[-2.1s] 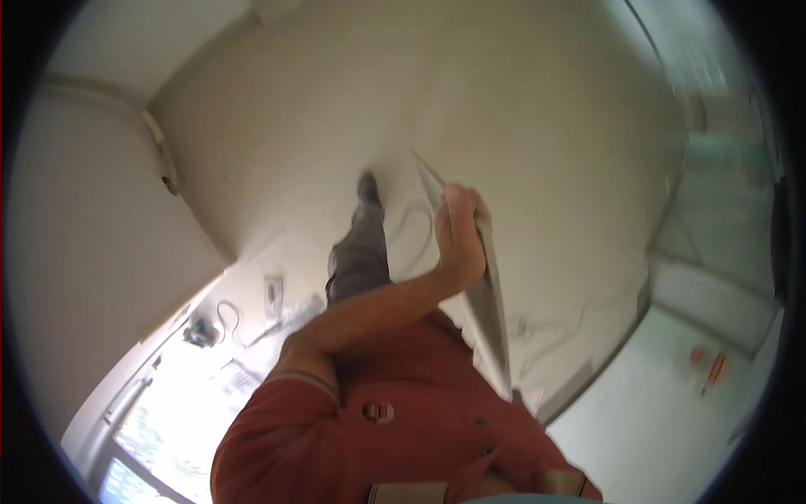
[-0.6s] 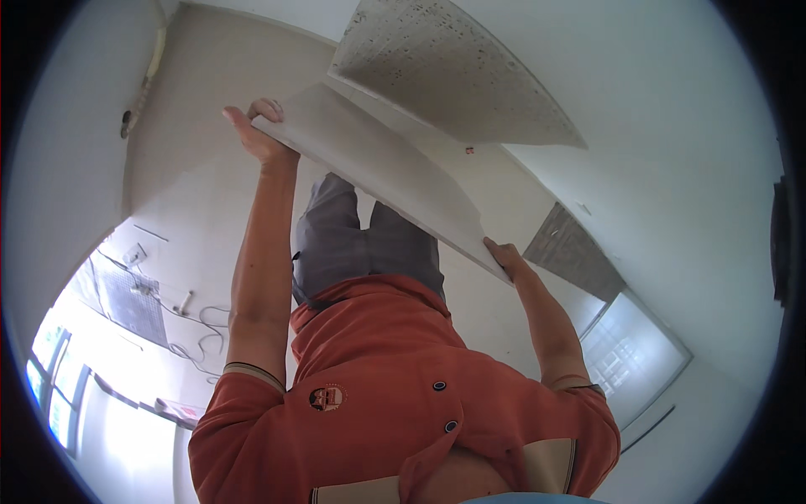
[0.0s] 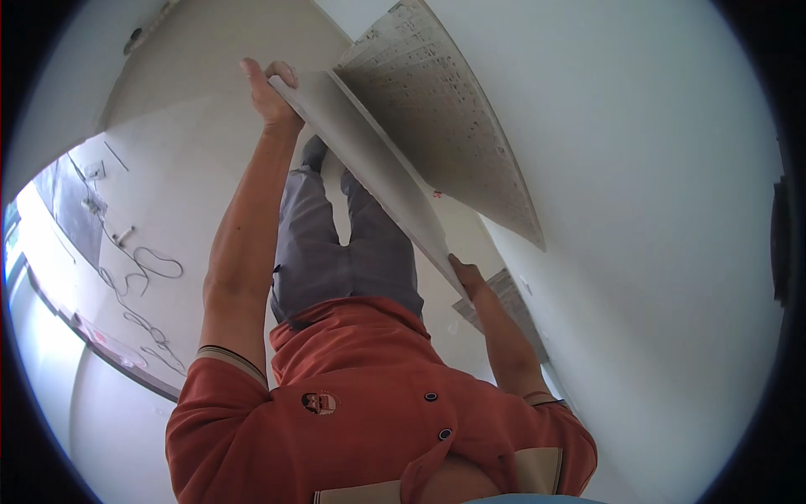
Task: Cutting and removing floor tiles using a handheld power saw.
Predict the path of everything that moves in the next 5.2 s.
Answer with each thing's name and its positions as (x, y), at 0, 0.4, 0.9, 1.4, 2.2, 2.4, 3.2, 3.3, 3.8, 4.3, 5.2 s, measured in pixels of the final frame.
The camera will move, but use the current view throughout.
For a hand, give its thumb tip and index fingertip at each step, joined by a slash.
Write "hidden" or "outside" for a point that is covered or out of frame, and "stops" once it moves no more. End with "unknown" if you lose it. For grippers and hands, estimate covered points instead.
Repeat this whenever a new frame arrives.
large beige floor tile: (375, 170) (386, 164) (393, 160) (398, 160) (436, 142) (441, 141) (418, 113) (418, 113) (418, 113) hidden hidden
left hand: (237, 65)/(285, 86) (258, 55)/(303, 79) (266, 48)/(310, 73) (271, 47)/(314, 71) (400, 31)/(382, 7) (413, 27)/(387, 0) (412, 76)/(389, 45) (346, 124)/(331, 98) (147, 270)/(152, 273) (230, 269)/(241, 270) (78, 328)/(81, 322)
right hand: (450, 253)/(454, 270) (457, 248)/(458, 267) (463, 240)/(465, 262) (465, 239)/(467, 260) (523, 255)/(517, 255) (529, 251)/(522, 250) (485, 264)/(483, 266) (474, 261)/(474, 263) (404, 166)/(415, 169) (219, 2)/(241, 1) (74, 143)/(81, 136)

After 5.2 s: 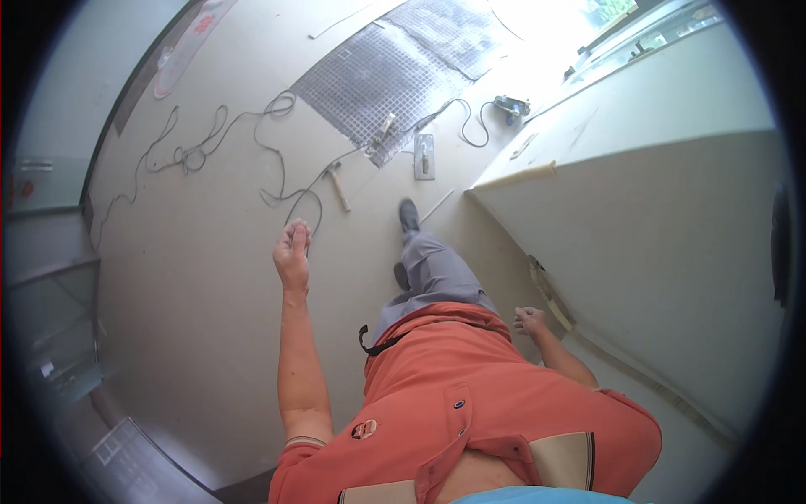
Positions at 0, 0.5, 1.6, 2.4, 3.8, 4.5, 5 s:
left hand: (300, 227)/(304, 225) (279, 190)/(281, 196) outside outside outside outside outside
right hand: (516, 309)/(516, 314) (480, 168)/(479, 176) (445, 41)/(441, 51) outside (509, 27)/(502, 35) stops

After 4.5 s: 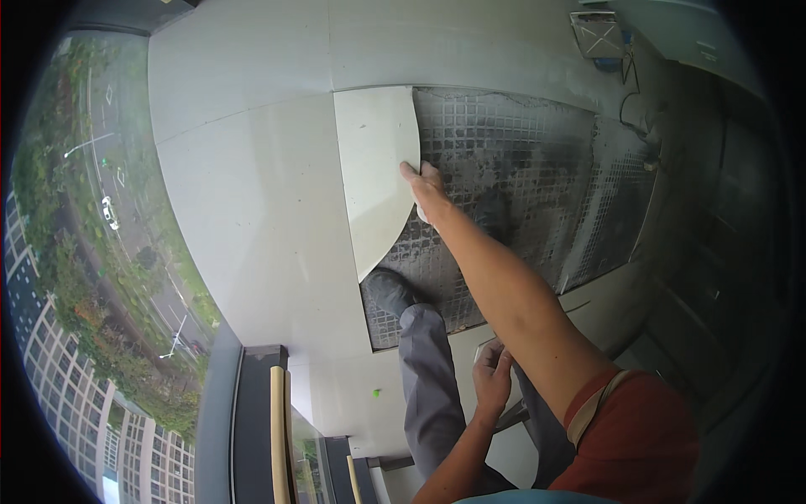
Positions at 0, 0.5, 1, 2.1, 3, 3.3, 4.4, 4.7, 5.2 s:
curved beige tile fragment: (375, 166) (429, 178) (514, 195) (583, 262) (573, 303) (548, 327) (545, 332) (547, 339) (560, 343)
left hand: (508, 347)/(507, 342) (513, 336)/(508, 331) (489, 331)/(489, 330) (343, 381)/(332, 373) (520, 108)/(530, 74) (527, 100)/(538, 68) (510, 82)/(473, 44) (438, 92)/(377, 53) (256, 49)/(202, 39)
right hand: (403, 165)/(402, 167) (458, 176)/(452, 175) (542, 202)/(534, 199) (604, 278)/(592, 276) (594, 317)/(588, 315) (579, 336)/(572, 334) (584, 354)/(571, 355) (582, 363)/(572, 365) (588, 372)/(580, 372)

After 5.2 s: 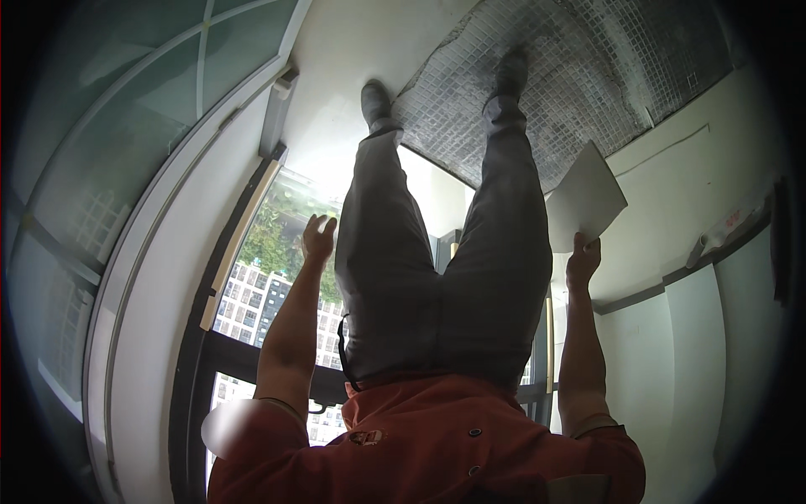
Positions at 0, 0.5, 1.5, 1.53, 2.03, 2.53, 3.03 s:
curved beige tile fragment: (583, 202) (546, 255) (535, 283) (536, 285) (527, 292) (520, 307) (508, 301)
left hand: (334, 219)/(324, 215) (286, 245)/(279, 238) (289, 274)/(280, 262) (289, 272)/(280, 259) (244, 247)/(242, 233) (233, 209)/(226, 189) (250, 257)/(242, 242)
right hand: (579, 234)/(583, 231) (544, 279)/(548, 274) (531, 305)/(534, 307) (531, 307)/(534, 309) (520, 317)/(521, 319) (507, 329)/(507, 330) (503, 319)/(505, 319)

